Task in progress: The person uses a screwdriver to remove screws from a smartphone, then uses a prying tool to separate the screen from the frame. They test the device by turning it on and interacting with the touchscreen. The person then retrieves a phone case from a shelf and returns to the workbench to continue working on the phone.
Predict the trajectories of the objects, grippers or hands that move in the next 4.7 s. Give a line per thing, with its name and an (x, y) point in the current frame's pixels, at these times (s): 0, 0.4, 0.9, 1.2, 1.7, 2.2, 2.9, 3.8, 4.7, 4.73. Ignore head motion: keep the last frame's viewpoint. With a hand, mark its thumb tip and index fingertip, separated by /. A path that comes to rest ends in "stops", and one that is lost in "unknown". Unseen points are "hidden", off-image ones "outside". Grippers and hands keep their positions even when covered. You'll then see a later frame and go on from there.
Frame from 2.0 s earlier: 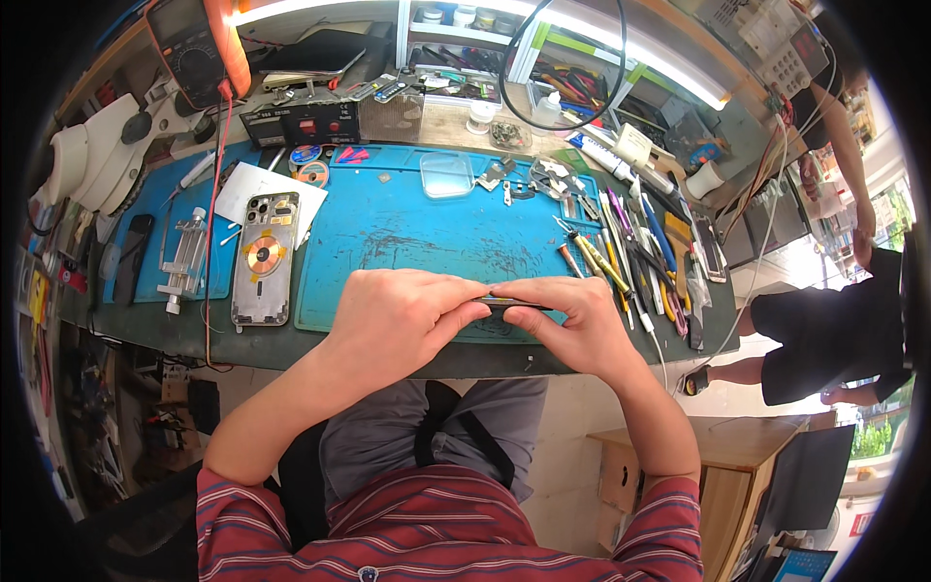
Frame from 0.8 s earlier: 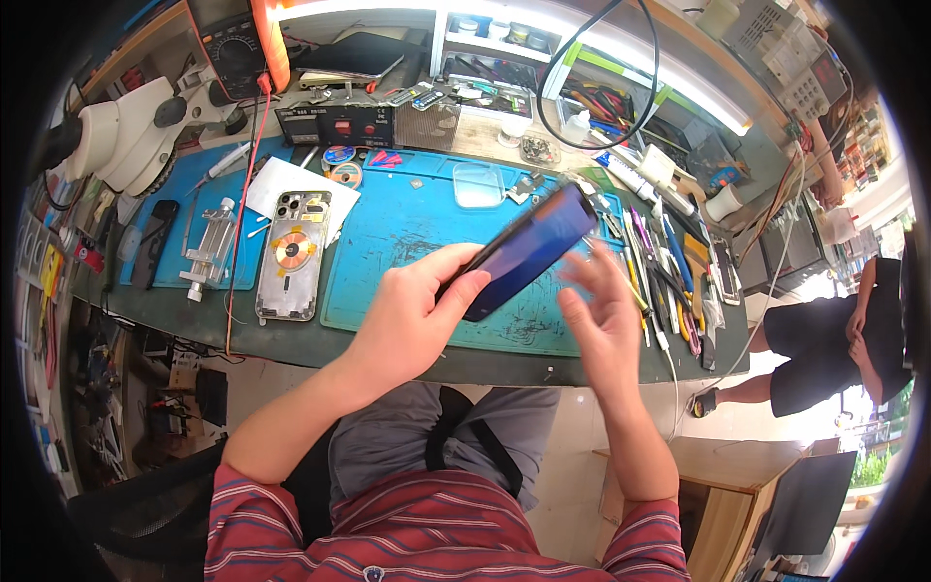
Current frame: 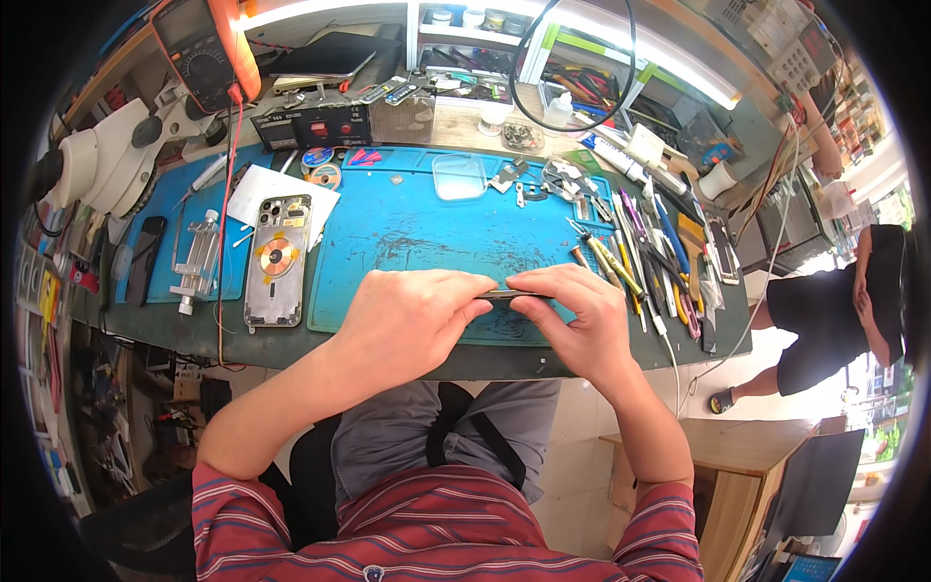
smartphone with lit blue screen: (498, 295) (498, 292) (502, 286) (504, 287) (524, 291) (538, 288) (533, 288) (532, 288) (488, 288) (486, 289)
left hand: (482, 309)/(488, 287) (482, 303)/(486, 280) (485, 289)/(489, 272) (486, 289)/(491, 271) (497, 302)/(508, 273) (512, 301)/(514, 279) (513, 299)/(513, 277) (514, 300)/(514, 280) (427, 297)/(446, 271) (423, 298)/(443, 271)
right hand: (515, 303)/(519, 284) (515, 297)/(519, 280) (518, 285)/(518, 271) (519, 288)/(518, 274) (546, 305)/(546, 278) (556, 302)/(547, 278) (550, 297)/(544, 279) (544, 298)/(540, 281) (556, 298)/(544, 278) (557, 297)/(544, 278)

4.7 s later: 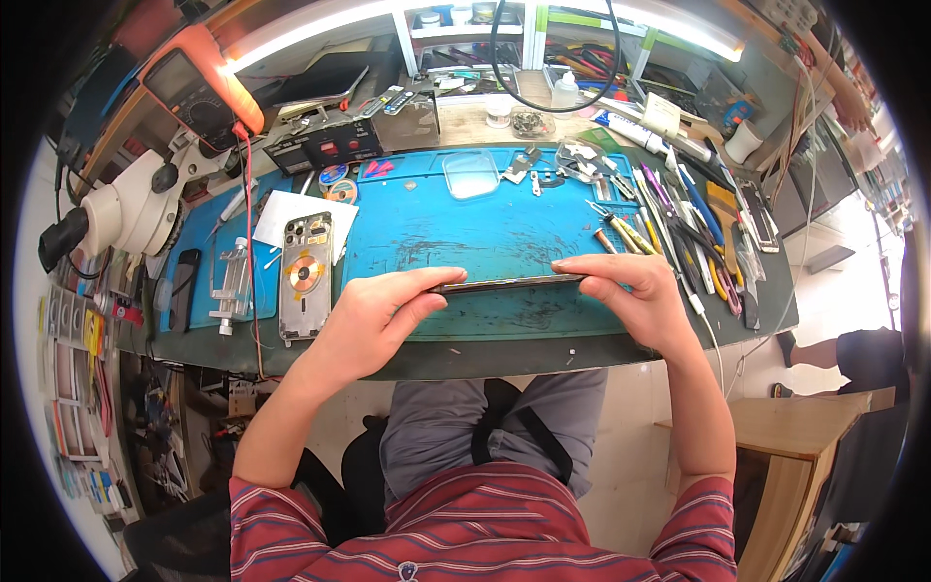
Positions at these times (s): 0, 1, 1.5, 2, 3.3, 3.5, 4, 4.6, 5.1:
smartphone with lit blue screen: (505, 284) (506, 339) (486, 356) (488, 412) (395, 185) (393, 186) (402, 191) (410, 190) (444, 207)
gold precision screwdriver: (634, 236) (634, 236) (634, 236) (634, 236) (649, 218) (642, 200) (592, 194) (555, 195) (526, 211)
left hand: (442, 299)/(460, 271) (381, 313)/(472, 344) (404, 328)/(497, 354) (462, 373)/(486, 390) (330, 162)/(396, 138) (328, 165)/(392, 142) (330, 167)/(394, 152) (382, 166)/(404, 147) (471, 215)/(471, 200)
right hand: (580, 285)/(565, 266) (581, 277)/(556, 297) (547, 298)/(529, 295) (521, 346)/(515, 350) (665, 228)/(654, 209) (648, 207)/(643, 197) (610, 203)/(594, 187) (570, 197)/(552, 185) (528, 222)/(513, 195)

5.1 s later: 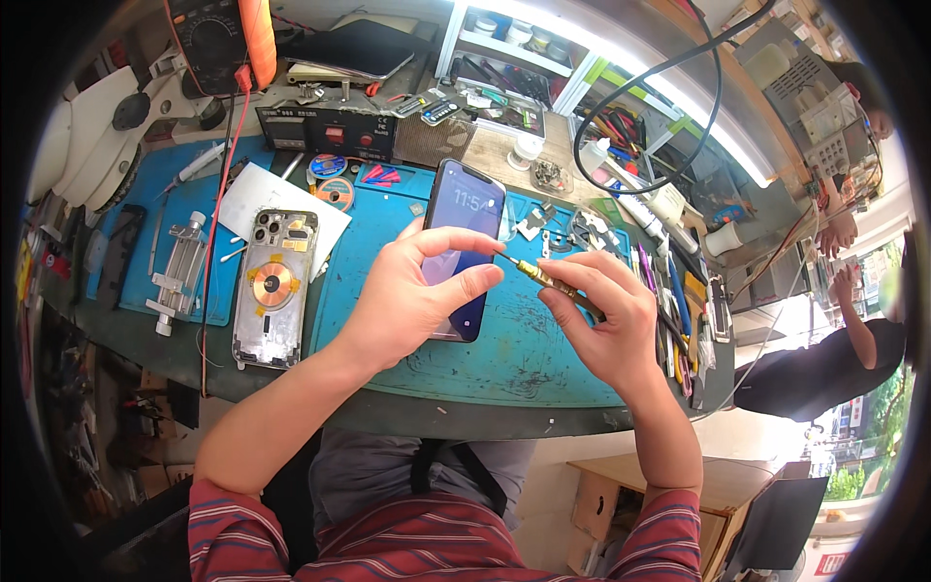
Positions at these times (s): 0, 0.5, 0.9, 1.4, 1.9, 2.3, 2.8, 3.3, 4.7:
smartphone with lit blue screen: (464, 253) (468, 246) (473, 242) (480, 243) (461, 240) (462, 209) (458, 200) (402, 171) (405, 170)
gold precision screwdriver: (553, 285) (559, 290) (559, 294) (558, 298) (565, 284) (553, 234) (565, 221) (521, 279) (530, 289)
left hand: (496, 274)/(493, 253) (498, 282)/(496, 269) (496, 288)/(500, 275) (498, 299)/(502, 283) (404, 182)/(452, 183) (467, 246)/(446, 167) (490, 271)/(468, 189) (446, 227)/(426, 161) (456, 238)/(426, 171)
right hand: (547, 294)/(546, 265) (559, 298)/(551, 272) (562, 308)/(558, 283) (570, 311)/(561, 288) (557, 290)/(557, 260) (536, 250)/(541, 223) (549, 243)/(553, 216) (515, 289)/(512, 262) (512, 292)/(516, 260)

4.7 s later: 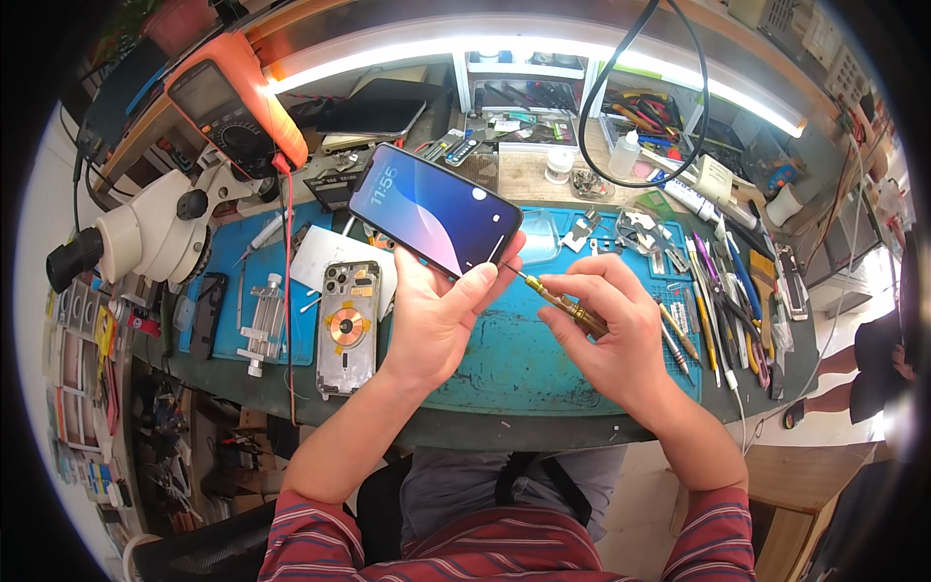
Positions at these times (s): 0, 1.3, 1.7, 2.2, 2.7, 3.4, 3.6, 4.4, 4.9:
gold precision screwdriver: (560, 303) (551, 292) (551, 300) (542, 295) (544, 298) (545, 297) (552, 300) (555, 300) (544, 297)
right hand: (554, 307)/(550, 276) (543, 305)/(560, 293) (544, 302)/(556, 296) (537, 303)/(553, 297) (537, 311)/(557, 297) (541, 304)/(547, 293) (545, 302)/(548, 287) (552, 293)/(550, 291) (550, 294)/(545, 297)

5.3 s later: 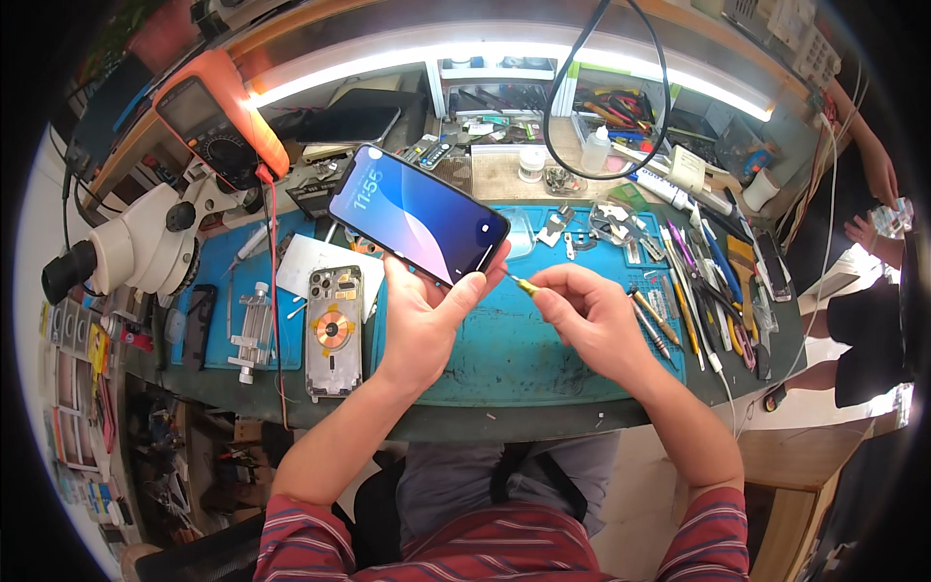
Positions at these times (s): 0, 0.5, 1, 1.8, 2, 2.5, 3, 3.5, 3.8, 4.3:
smartphone with lit blue screen: (419, 218) (435, 223) (446, 232) (445, 230) (438, 230) (443, 232) (450, 232) stops
gold precision screwdriver: (537, 292) (544, 271) (545, 274) (528, 291) (569, 301) (619, 324) (672, 298) stops
purple precision screwdriver: (682, 247) (682, 247) (682, 247) (682, 247) (682, 247) (682, 247) (682, 247) (682, 247) (681, 230) (679, 204)
left hand: (481, 276)/(441, 220) (496, 296)/(445, 230) (498, 300)/(453, 240) (494, 289)/(458, 240) (492, 282)/(463, 234) (499, 298)/(448, 229) (501, 302)/(459, 233) (505, 307)/(464, 234) (503, 304)/(458, 234) (504, 303)/(466, 235)
right hand: (539, 291)/(531, 291) (510, 285)/(515, 294) (514, 293)/(523, 300) (516, 305)/(529, 284) (565, 315)/(569, 296) (618, 355)/(630, 335) (678, 318)/(687, 303) (692, 277)/(696, 275) (669, 236)/(675, 239) (680, 213)/(686, 217)

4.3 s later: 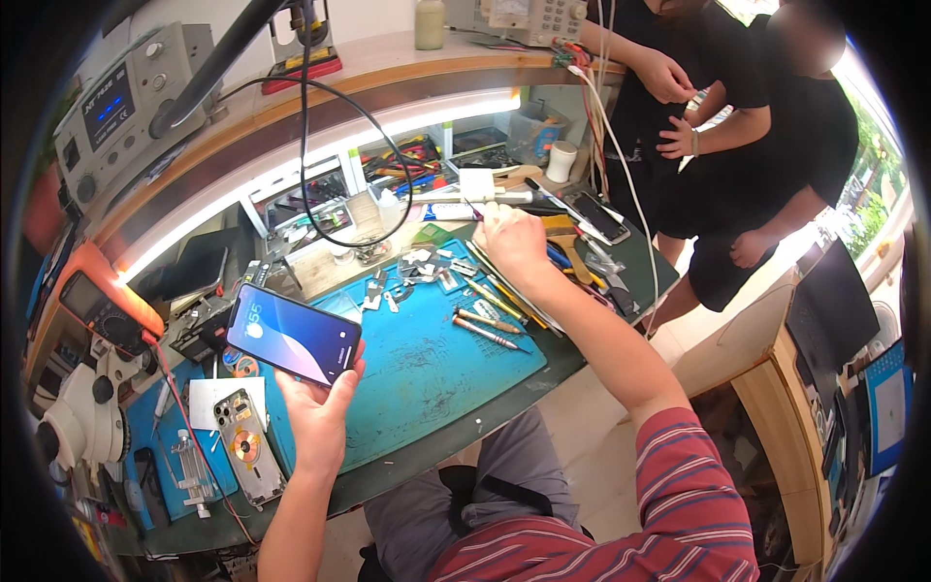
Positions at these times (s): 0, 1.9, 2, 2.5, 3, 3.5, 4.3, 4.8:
smartphone with lit blue screen: (294, 336) (282, 337) (281, 337) (282, 336) (280, 336) (272, 337) (281, 336) (280, 337)
purple precision screwdriver: (479, 217) (375, 364) (375, 364) (371, 363) (373, 364) (367, 361) (392, 368) (392, 367)
left hand: (350, 372)/(303, 332) (327, 359)/(302, 330) (327, 359)/(303, 329) (328, 359)/(305, 325) (323, 359)/(304, 325) (325, 359)/(298, 325) (336, 364)/(305, 330) (339, 364)/(304, 329)
right hand: (483, 224)/(491, 224) (391, 368)/(376, 357) (390, 368)/(375, 356) (390, 370)/(371, 358) (387, 370)/(369, 357) (390, 369)/(368, 357) (384, 370)/(378, 358) (384, 370)/(382, 360)

